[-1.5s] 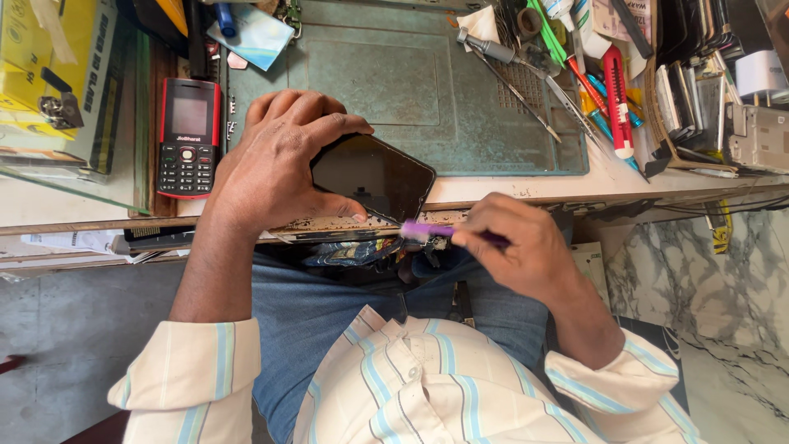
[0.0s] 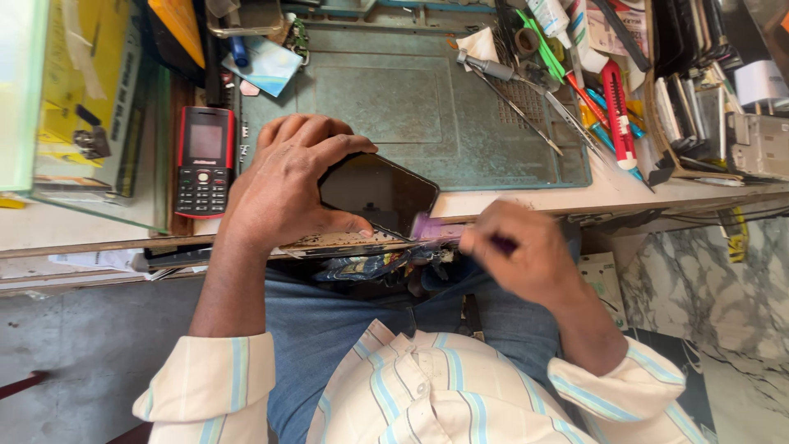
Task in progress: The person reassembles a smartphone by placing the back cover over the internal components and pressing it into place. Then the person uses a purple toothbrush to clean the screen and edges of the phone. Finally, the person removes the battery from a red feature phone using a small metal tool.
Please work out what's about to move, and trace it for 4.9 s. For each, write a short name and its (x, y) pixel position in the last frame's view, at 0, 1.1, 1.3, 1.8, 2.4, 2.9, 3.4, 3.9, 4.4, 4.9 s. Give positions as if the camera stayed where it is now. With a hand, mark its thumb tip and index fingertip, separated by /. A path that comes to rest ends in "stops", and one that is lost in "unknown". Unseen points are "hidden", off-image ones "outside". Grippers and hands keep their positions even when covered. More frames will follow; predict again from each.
black smartphone with maroon back: (377, 194) (388, 77) (399, 21) outside outside stops
purple toothbrush: (466, 234) (535, 111) (547, 106) (573, 86) (585, 46) (589, 87) stops
red feature phone: (205, 162) (205, 162) (205, 162) (205, 162) (209, 144) (212, 131) (325, 104) (424, 94) (412, 104) (424, 119)
black feature phone back cover: hidden hidden hidden hidden hidden hidden (328, 104) (433, 93) hidden hidden
left hand: (360, 245)/(369, 147) (387, 134)/(352, 44) (405, 67)/outside (426, 32)/outside (272, 153)/(209, 95) (212, 158)/(205, 116) (308, 126)/(257, 28) (423, 112)/(405, 54) (433, 116)/(379, 42) (451, 144)/(390, 39)
right hand: (469, 243)/(474, 243) (497, 152)/(491, 136) (492, 148)/(490, 137) (490, 149)/(493, 133) (489, 144)/(503, 113) (484, 144)/(492, 127) (477, 147)/(483, 124) (428, 163)/(435, 104) (452, 154)/(438, 115) (451, 165)/(439, 141)

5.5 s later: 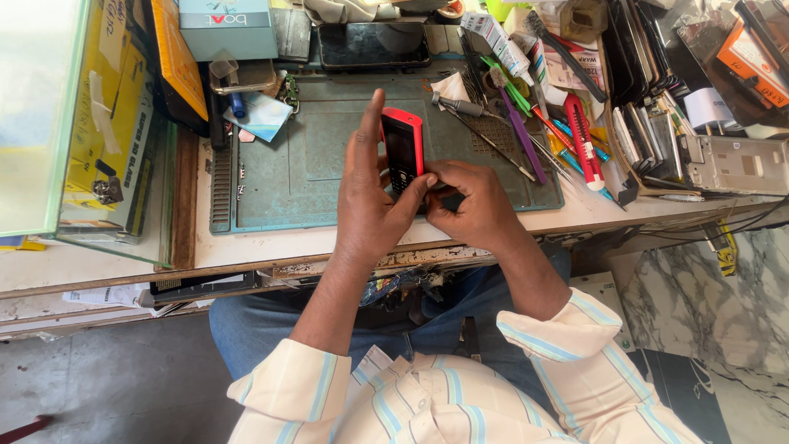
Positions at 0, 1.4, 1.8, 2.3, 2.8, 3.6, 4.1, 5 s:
red feature phone: (404, 158) (365, 164) (382, 179) (406, 190) (406, 192) (409, 194) (407, 192) (414, 194)
orange phone battery: hidden (376, 181) (382, 198) (401, 211) (401, 213) (405, 216) (404, 214) (406, 222)
left hand: (433, 178)/(376, 95) (350, 151)/(348, 101) (345, 138)/(376, 107) (378, 156)/(410, 123) (387, 155)/(413, 126) (405, 153)/(432, 144) (401, 155)/(423, 143) (417, 161)/(437, 155)
right hand: (428, 199)/(419, 172) (439, 166)/(444, 130) (429, 179)/(431, 155) (415, 197)/(417, 180) (416, 203)/(418, 188) (416, 202)/(426, 195) (416, 195)/(421, 186) (412, 197)/(431, 194)

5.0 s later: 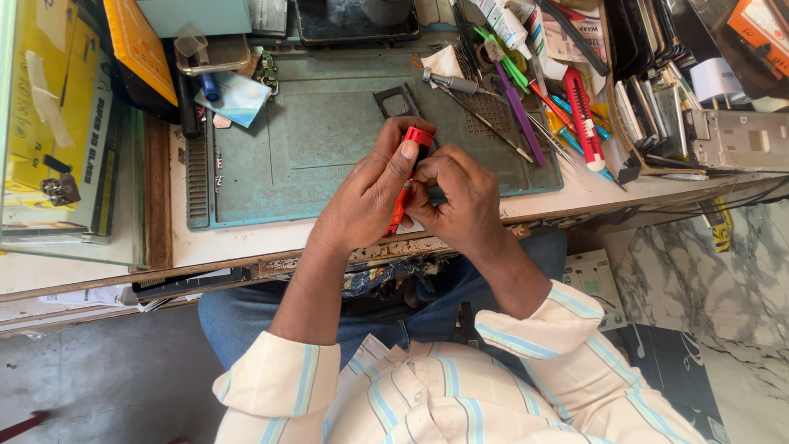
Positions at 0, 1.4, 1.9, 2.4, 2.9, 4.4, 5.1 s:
red feature phone: (406, 178) (375, 159) (376, 161) (378, 162) (387, 172) (392, 181) (392, 179)
orange phone battery: (398, 207) (374, 179) (375, 182) (377, 184) (384, 195) stops
thin metal pry tool: (486, 125) (506, 126) (478, 157) (478, 174) (465, 142) (472, 125) (459, 164)
left hand: (408, 141)/(429, 134) (326, 113)/(387, 90) (329, 114)/(388, 90) (335, 115)/(392, 94) (364, 131)/(410, 114) (377, 136)/(420, 121) (382, 138)/(414, 119)
right hand: (403, 181)/(423, 177) (480, 130)/(484, 124) (434, 158)/(436, 152) (432, 166)/(434, 157) (433, 155)/(435, 146) (450, 140)/(445, 140) (436, 169)/(431, 163)

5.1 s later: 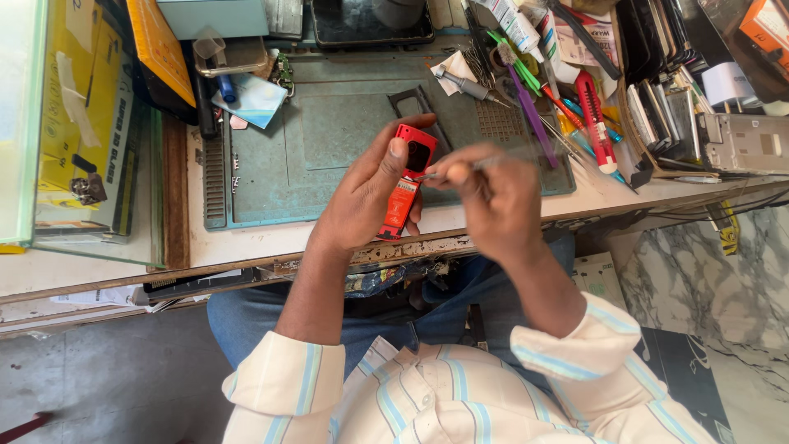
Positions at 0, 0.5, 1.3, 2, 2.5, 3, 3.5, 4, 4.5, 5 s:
red feature phone: (406, 180) (405, 181) (406, 183) (390, 170) (390, 169) (378, 166) (363, 167) stops
orange phone battery: (399, 202) (398, 203) (399, 209) (392, 192) (416, 190) (449, 139) (443, 143) (464, 130) (481, 123) (499, 113)
thin metal pry tool: (475, 165) (470, 142) (466, 147) (424, 214) (471, 187) (496, 111) (476, 95) (523, 67) (544, 64) (558, 72)
left hand: (397, 140)/(427, 122) (402, 139)/(431, 121) (419, 163)/(434, 123) (391, 147)/(402, 100) (341, 124)/(408, 99) (311, 130)/(392, 96) (286, 130)/(370, 91) (301, 125)/(375, 93) (339, 137)/(373, 94) (343, 136)/(367, 89)
right hand: (451, 170)/(445, 165) (461, 140)/(449, 148) (462, 144)/(447, 153) (396, 203)/(398, 163) (434, 184)/(445, 172) (456, 117)/(456, 112) (449, 118)/(443, 116) (489, 108)/(475, 98) (502, 102)/(488, 94) (514, 96)/(510, 84)

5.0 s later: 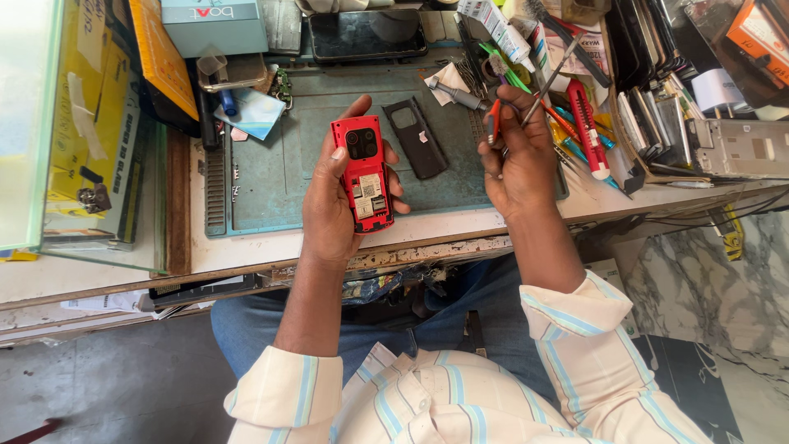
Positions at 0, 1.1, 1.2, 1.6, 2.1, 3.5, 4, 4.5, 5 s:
red feature phone: (364, 174) (367, 176) (367, 176) (374, 175) (381, 181) (374, 127) (366, 138) (366, 140) (367, 148)
orange phone battery: (494, 122) (514, 118) (515, 118) (459, 144) (391, 204) hidden hidden hidden hidden
thin metal pry tool: (550, 81) (556, 96) (556, 96) (539, 96) (409, 176) (448, 150) (427, 162) (494, 109) (462, 120)
left hand: (339, 147)/(363, 101) (345, 150)/(370, 102) (345, 150)/(371, 103) (351, 146)/(368, 94) (359, 145)/(391, 102) (392, 159)/(390, 133) (382, 170)/(379, 135) (383, 173)/(379, 140) (381, 184)/(377, 148)
right hand: (508, 105)/(504, 94) (522, 109)/(518, 94) (523, 108)/(519, 93) (474, 147)/(484, 113) (403, 197)/(402, 181) (404, 192)/(415, 168) (406, 193)/(412, 180) (496, 130)/(498, 109) (473, 151)/(465, 131)

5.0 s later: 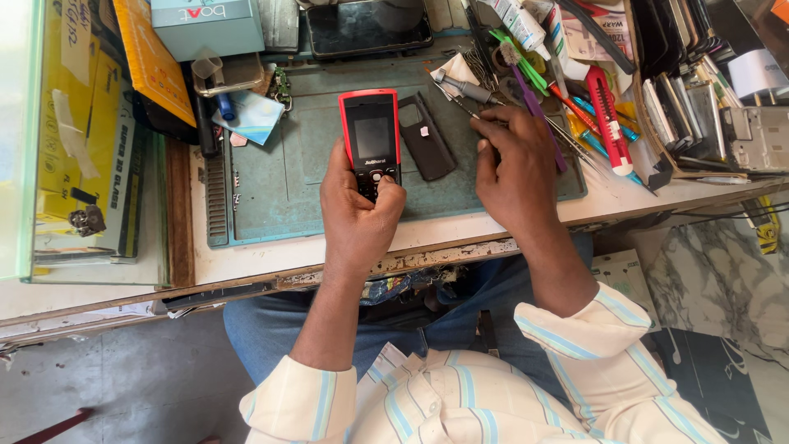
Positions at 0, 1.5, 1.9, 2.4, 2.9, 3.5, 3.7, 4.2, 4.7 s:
thin metal pry tool: (475, 116) (475, 116) (475, 116) (475, 116) (475, 116) (475, 116) (475, 116) (487, 122) (506, 127)
left hand: (388, 183)/(383, 146) (393, 171)/(386, 141) (391, 173)/(386, 144) (395, 174)/(390, 142) (398, 172)/(393, 141) (395, 169)/(394, 132) (427, 163)/(394, 135) (388, 156)/(397, 110) (360, 146)/(403, 142)
right hand: (485, 144)/(476, 123) (467, 145)/(470, 128) (468, 146)/(471, 128) (469, 144)/(474, 127) (472, 144)/(476, 126) (471, 143)/(477, 127) (475, 142)/(482, 124) (495, 134)/(502, 126) (501, 135)/(520, 109)

